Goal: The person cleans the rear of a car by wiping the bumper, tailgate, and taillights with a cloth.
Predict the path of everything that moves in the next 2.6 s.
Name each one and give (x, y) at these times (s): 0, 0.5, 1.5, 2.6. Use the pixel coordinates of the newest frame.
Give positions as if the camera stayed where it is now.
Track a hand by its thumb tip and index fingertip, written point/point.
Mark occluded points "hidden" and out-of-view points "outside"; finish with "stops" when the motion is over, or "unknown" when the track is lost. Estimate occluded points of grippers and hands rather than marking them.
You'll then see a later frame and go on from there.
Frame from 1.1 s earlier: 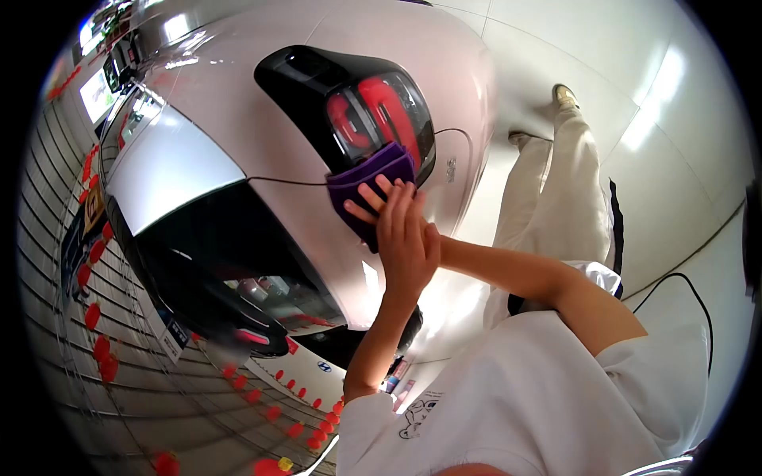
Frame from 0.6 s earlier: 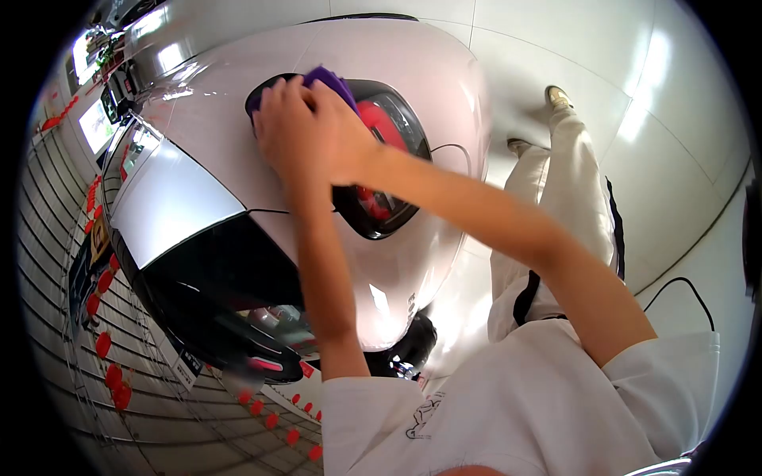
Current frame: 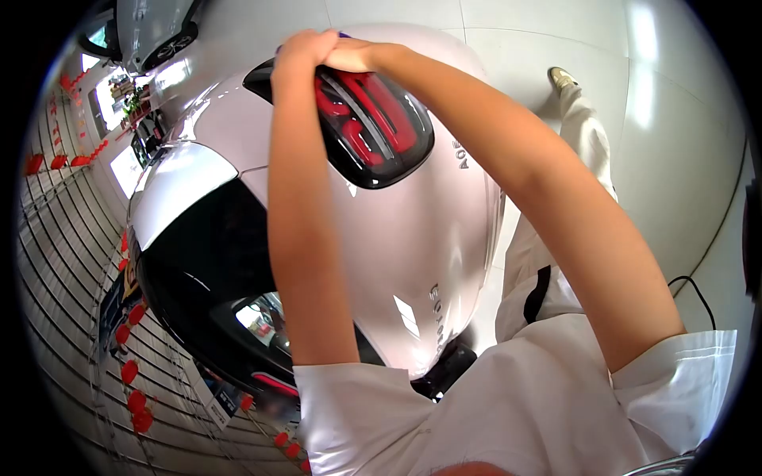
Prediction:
folded purple cloth: (314, 43) (425, 106) (345, 146) (303, 100)
left hand: (332, 33)/(318, 41) (447, 115)/(431, 95) (376, 178)/(343, 160) (320, 99)/(309, 97)
right hand: (305, 60)/(305, 56) (409, 140)/(399, 114) (359, 198)/(325, 182) (308, 119)/(283, 120)

